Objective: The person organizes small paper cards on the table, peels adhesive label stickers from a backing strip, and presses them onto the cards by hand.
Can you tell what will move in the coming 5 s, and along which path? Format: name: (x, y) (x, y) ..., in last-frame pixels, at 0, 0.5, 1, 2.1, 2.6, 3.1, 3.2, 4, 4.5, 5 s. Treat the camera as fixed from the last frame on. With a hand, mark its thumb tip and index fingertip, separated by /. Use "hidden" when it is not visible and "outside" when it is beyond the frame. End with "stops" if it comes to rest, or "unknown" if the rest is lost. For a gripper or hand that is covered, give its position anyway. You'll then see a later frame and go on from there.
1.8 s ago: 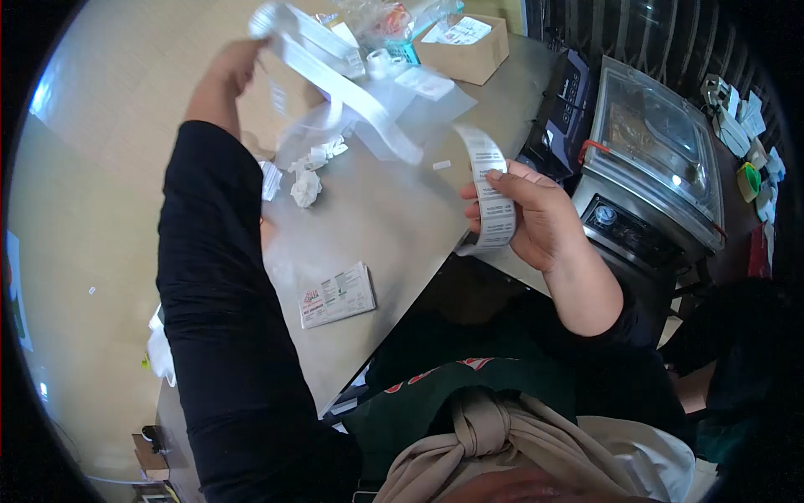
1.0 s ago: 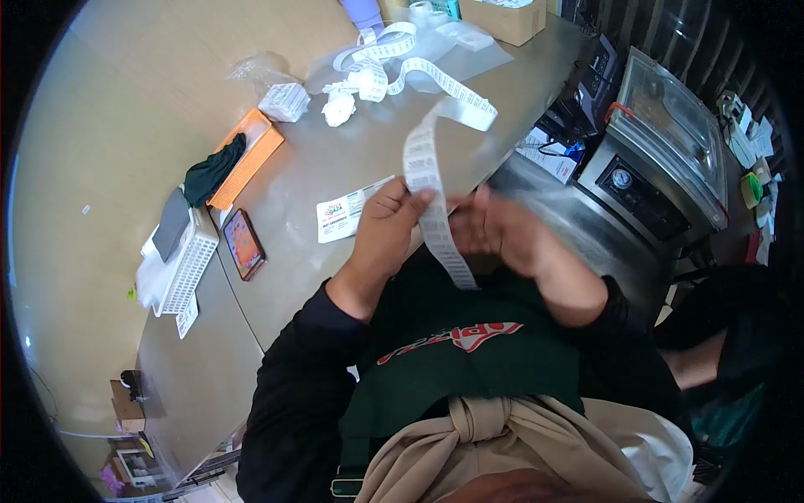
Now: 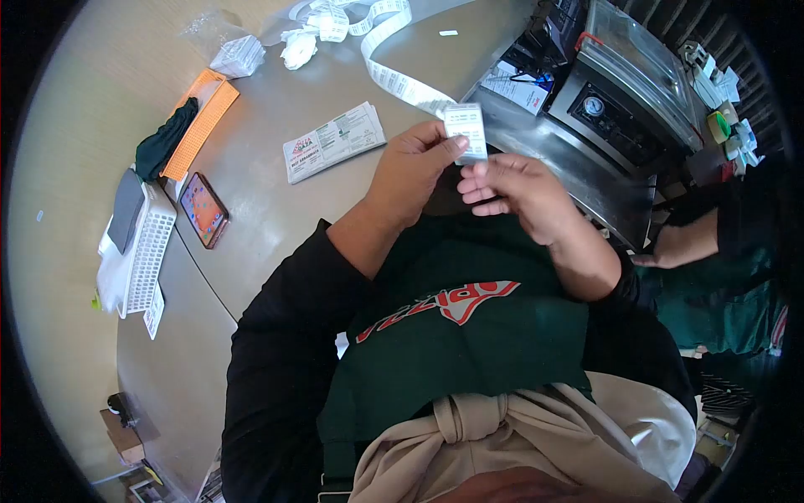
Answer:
long white strip of label stickers: (462, 128) (476, 162) (485, 155) (484, 134) outside outside outside (245, 70) stops
left hand: (465, 140)/(469, 140) (472, 162)/(470, 154) (477, 182)/(499, 167) (479, 194)/(490, 184) (447, 144)/(439, 128) (436, 139)/(428, 120) (436, 137)/(426, 119) (347, 102)/(364, 91) (355, 105)/(351, 98) (309, 175)/(293, 128)
right hand: (482, 155)/(470, 168) (485, 151)/(487, 170) (496, 153)/(499, 171) (500, 115)/(506, 134) outside outside outside (407, 85)/(402, 99) (408, 87)/(408, 93) (351, 129)/(355, 130)

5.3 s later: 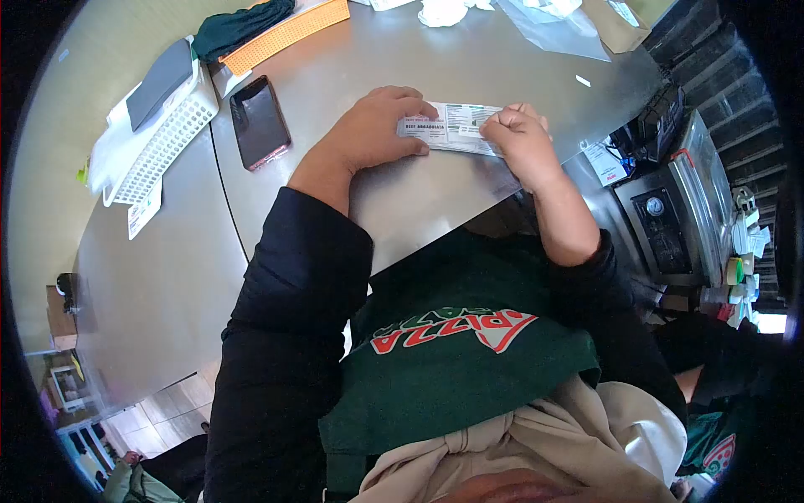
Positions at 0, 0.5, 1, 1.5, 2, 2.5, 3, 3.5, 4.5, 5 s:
thin stack of printed beef pizza cards: (452, 128) (452, 128) (452, 128) (464, 128) (497, 154) (529, 160) (515, 135) (519, 145) (643, 18) (628, 9)
left hand: (417, 150)/(431, 114) (418, 150)/(433, 118) (419, 139)/(449, 120) (428, 151)/(438, 98) (461, 185)/(456, 123) (489, 163)/(481, 122) (480, 146)/(473, 119) (475, 152)/(483, 135) (633, 22)/(632, 20) (629, 19)/(637, 27)
right hand: (484, 131)/(483, 133) (478, 134)/(477, 135) (471, 141)/(483, 139) (493, 122)/(518, 104) (507, 174)/(557, 142) (553, 185)/(551, 163) (527, 150)/(560, 115) (535, 160)/(557, 131) (639, 86)/(640, 81) (665, 38)/(664, 36)

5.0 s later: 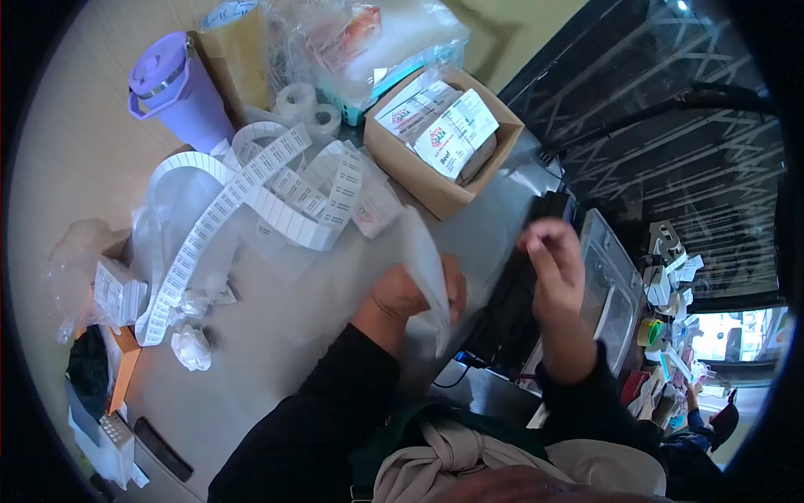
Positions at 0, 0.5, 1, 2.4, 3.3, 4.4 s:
thin stack of printed beef pizza cards: (427, 270) (463, 298) (476, 291) (445, 270) outside hidden
thick rubber-banded bundle of printed cards: (415, 107) (406, 119) (418, 122) (593, 336) outside outside
left hand: (424, 299)/(446, 295) (449, 305)/(464, 305) (458, 306)/(481, 294) (448, 282)/(456, 271) outside outside
right hand: (529, 245)/(529, 234) (424, 109)/(407, 100) (430, 114)/(410, 98) (637, 353)/(600, 283) outside/(459, 501) outside/(498, 502)

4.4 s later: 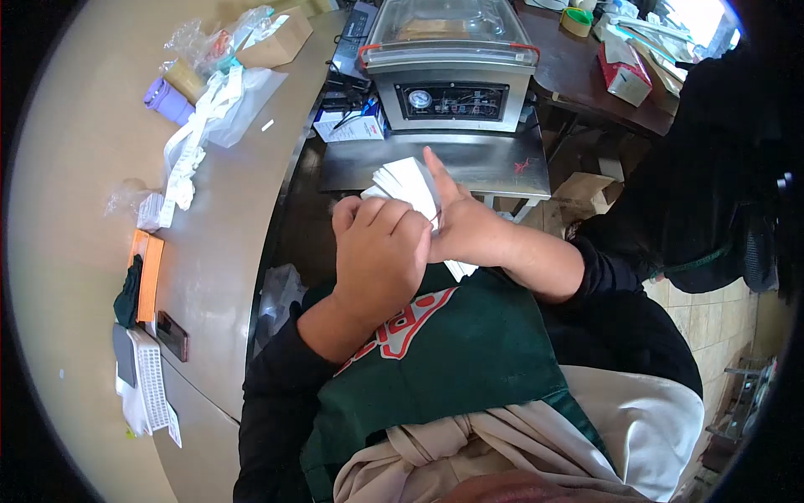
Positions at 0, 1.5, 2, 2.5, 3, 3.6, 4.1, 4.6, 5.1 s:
thick rubber-banded bundle of printed cards: (415, 201) (411, 240) (417, 215) (386, 261) (394, 239) (253, 84) (254, 27) hidden hidden
left hand: (424, 230)/(425, 225) (318, 206)/(329, 212) (385, 226)/(365, 184) (375, 276)/(375, 216) (352, 244)/(352, 219) (222, 108)/(225, 105) (249, 38)/(248, 50) (208, 225)/(190, 226) (191, 434)/(182, 446)
right hand: (419, 248)/(438, 150) (432, 274)/(392, 243) (448, 237)/(391, 219) (416, 290)/(385, 281) (407, 230)/(370, 244) (403, 232)/(400, 216) unknown

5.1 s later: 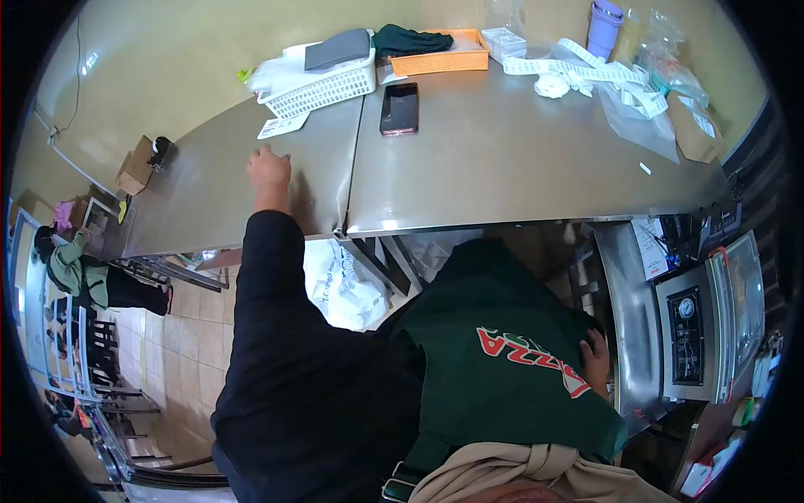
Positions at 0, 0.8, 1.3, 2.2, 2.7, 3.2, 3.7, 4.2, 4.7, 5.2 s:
Japanese curry printed cards: (283, 124) (270, 125) (269, 125) (582, 171) (559, 138) (550, 136) (550, 141) (555, 159) (564, 160) (536, 142)
left hand: (288, 156)/(267, 146) (299, 123)/(295, 124) (287, 120)/(287, 121) (576, 157)/(574, 136) (525, 139)/(526, 130) (526, 141)/(528, 125) (517, 143)/(520, 134) (513, 147)/(514, 130) (529, 177)/(542, 146) (534, 180)/(536, 153)
right hand: (582, 346)/(590, 332) (596, 373)/(605, 360) (595, 373)/(607, 359) (560, 180)/(587, 148) (582, 161)/(596, 139) (568, 161)/(585, 144) (568, 161)/(577, 149) (572, 168)/(581, 147) (562, 170)/(572, 149) (531, 74)/(534, 73)

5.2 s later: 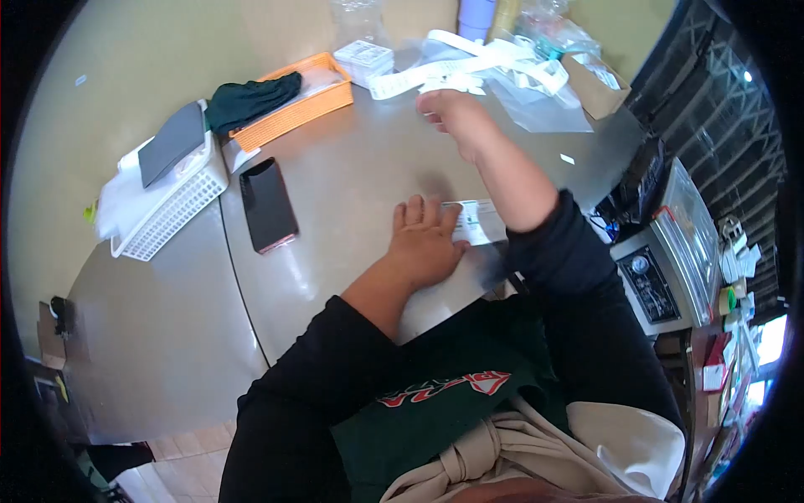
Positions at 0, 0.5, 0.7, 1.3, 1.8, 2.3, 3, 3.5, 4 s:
long white strip of label stickers: (471, 63) (471, 63) (459, 65) (451, 133) (428, 157) (483, 194) (617, 239) (535, 276) (460, 312)
left hand: (462, 243)/(452, 206) (455, 247)/(441, 213) (461, 243)/(448, 208) (460, 247)/(455, 210) (439, 176)/(435, 169) (489, 251)/(495, 208) (460, 250)/(452, 203) (419, 307)/(422, 271) (512, 359)/(507, 355)
right hand: (421, 106)/(423, 99) (389, 78)/(391, 77) (412, 66)/(413, 61) (486, 168)/(474, 142) (482, 204)/(469, 201) (569, 175)/(538, 149) (725, 313)/(750, 302) (573, 353)/(560, 341) (511, 380)/(498, 372)

